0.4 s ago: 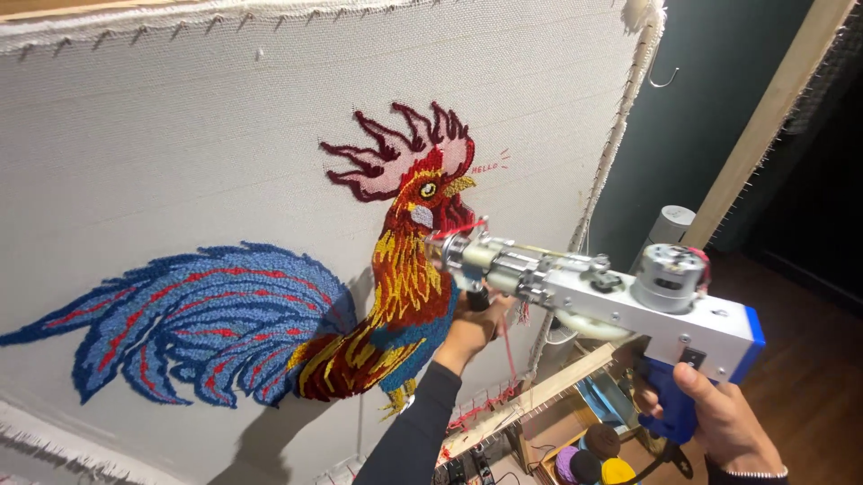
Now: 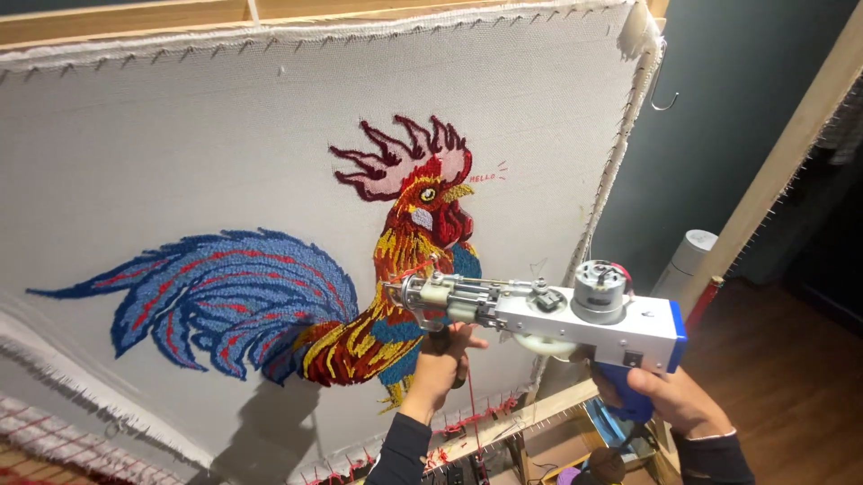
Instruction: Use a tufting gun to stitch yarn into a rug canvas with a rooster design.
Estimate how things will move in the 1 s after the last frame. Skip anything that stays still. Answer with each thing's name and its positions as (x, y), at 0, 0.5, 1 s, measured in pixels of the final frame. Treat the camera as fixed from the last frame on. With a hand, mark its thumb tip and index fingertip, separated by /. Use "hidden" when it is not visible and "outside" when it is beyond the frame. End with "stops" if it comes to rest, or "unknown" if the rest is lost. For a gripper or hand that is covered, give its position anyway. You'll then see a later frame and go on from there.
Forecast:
white and blue tufting gun: (553, 317) (533, 307) (302, 328)
red yarn strand: (472, 395) (469, 405) (385, 410)
left hand: (466, 327)/(473, 340) (442, 328)/(439, 349) (250, 383)/(264, 411)
right hand: (633, 374)/(597, 354) (498, 428)/(479, 429) unknown

